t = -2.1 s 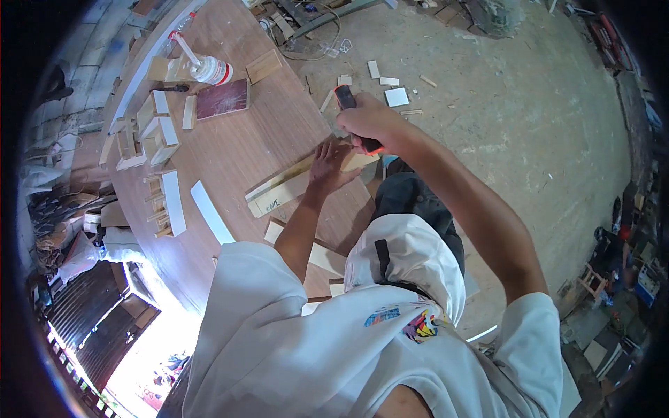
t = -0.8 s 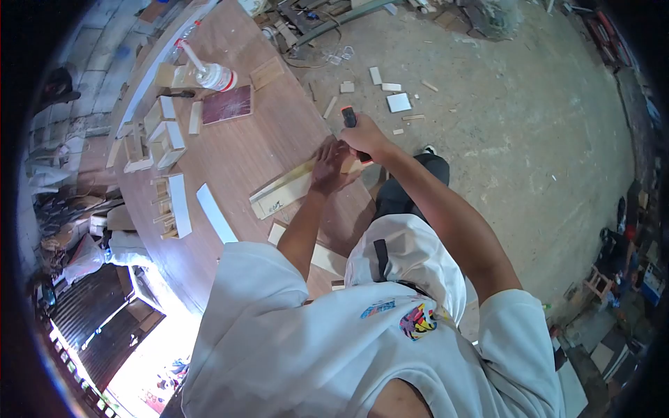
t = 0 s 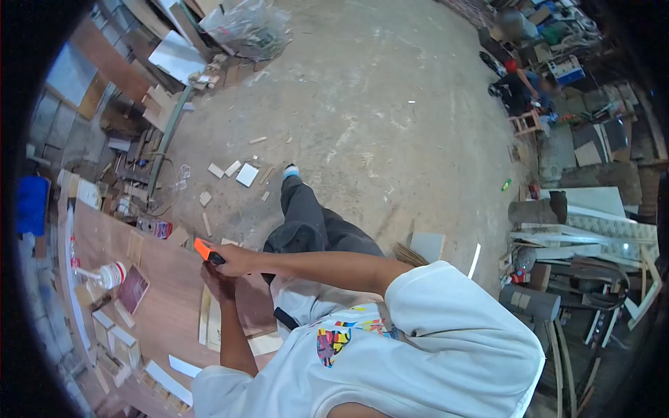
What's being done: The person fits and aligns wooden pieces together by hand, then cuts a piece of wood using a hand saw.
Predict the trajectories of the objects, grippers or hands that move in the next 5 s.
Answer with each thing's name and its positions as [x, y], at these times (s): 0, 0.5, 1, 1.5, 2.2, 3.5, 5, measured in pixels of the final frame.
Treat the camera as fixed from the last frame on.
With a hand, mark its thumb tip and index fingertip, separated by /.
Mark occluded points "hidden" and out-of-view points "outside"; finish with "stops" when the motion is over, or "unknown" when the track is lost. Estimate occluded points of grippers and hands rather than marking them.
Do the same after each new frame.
hand saw with orange and black handle: [203, 249] [202, 251] [205, 244] [205, 244] [218, 266] [217, 278] [219, 260]
left hand: [231, 265]/[209, 258] [218, 261]/[218, 256] [238, 269]/[221, 254] stops
right hand: [220, 268]/[210, 259] [213, 273]/[212, 263] [215, 262]/[217, 255] [224, 268]/[227, 264] [252, 294]/[248, 286] [257, 319]/[244, 298] [256, 289]/[251, 283]

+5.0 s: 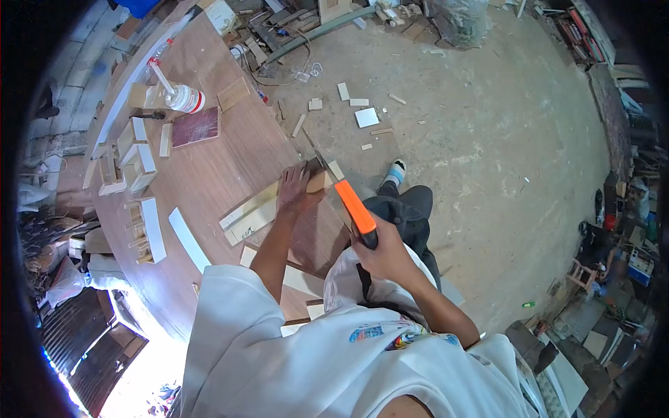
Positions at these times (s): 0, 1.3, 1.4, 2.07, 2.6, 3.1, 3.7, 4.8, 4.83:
hand saw with orange and black handle: [343, 187] [343, 194] [334, 177] [322, 148] [316, 156] [315, 154] [326, 148] [381, 173] [383, 174]
right hand: [356, 242]/[356, 232] [357, 246]/[356, 230] [348, 222]/[348, 213] [299, 138]/[304, 138] [293, 146]/[300, 146] [299, 146]/[303, 148] [312, 138]/[316, 144] [374, 230]/[387, 233] [374, 230]/[387, 232]

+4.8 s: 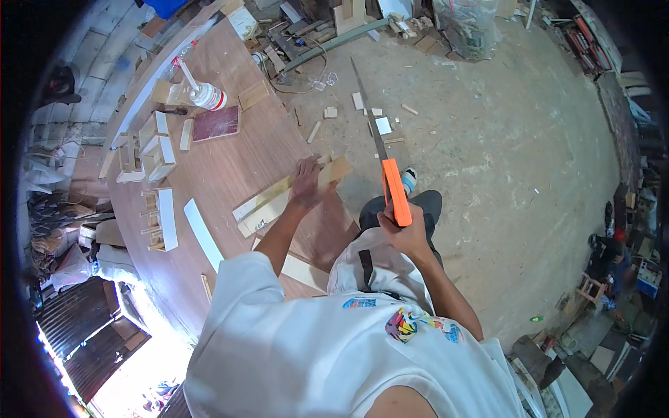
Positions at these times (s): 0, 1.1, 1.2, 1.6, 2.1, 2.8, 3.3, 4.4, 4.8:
hand saw with orange and black handle: [389, 165] [381, 177] [382, 179] [383, 181] [389, 180] [375, 200] [366, 202] [366, 192] [343, 177]
thin light wooden plank with pen mark: [290, 199] [288, 203] [288, 204] [287, 201] [306, 182] [296, 187] [296, 194] [281, 182] [280, 186]
left hand: [336, 182]/[324, 163] [322, 184]/[320, 178] [323, 186]/[319, 177] [326, 173]/[319, 165] [334, 152]/[334, 158] [331, 171]/[330, 163] [335, 177]/[332, 166] [330, 170]/[327, 164] [320, 167]/[322, 160]
right hand: [380, 218]/[392, 220] [375, 228]/[384, 230] [376, 229]/[384, 230] [376, 232]/[387, 232] [382, 233]/[391, 236] [384, 262]/[387, 258] [377, 264]/[383, 260] [374, 255]/[383, 253] [356, 227]/[358, 224]

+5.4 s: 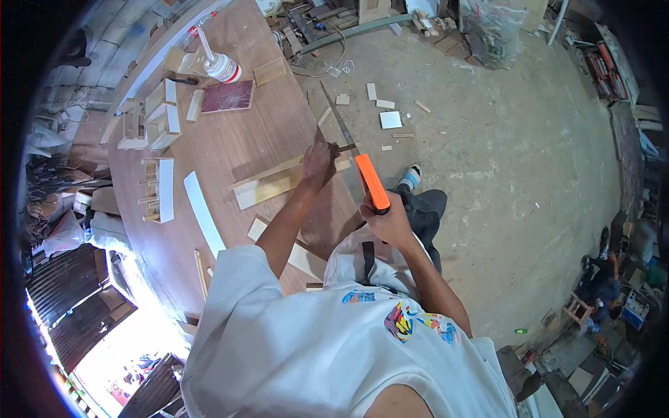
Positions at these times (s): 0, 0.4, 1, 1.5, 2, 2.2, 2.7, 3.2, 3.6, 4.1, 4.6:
hand saw with orange and black handle: [362, 160] [364, 173] [368, 165] [362, 159] [359, 159] [359, 160] [357, 163] [383, 192] [381, 185] [362, 158] [362, 156]
right hand: [363, 210]/[367, 208] [366, 229]/[376, 229] [371, 221]/[382, 222] [366, 214]/[372, 211] [366, 211]/[370, 209] [366, 212]/[370, 210] [363, 218]/[366, 214] [390, 254]/[399, 250] [389, 253]/[396, 250] [368, 213]/[374, 211] [366, 208]/[373, 207]

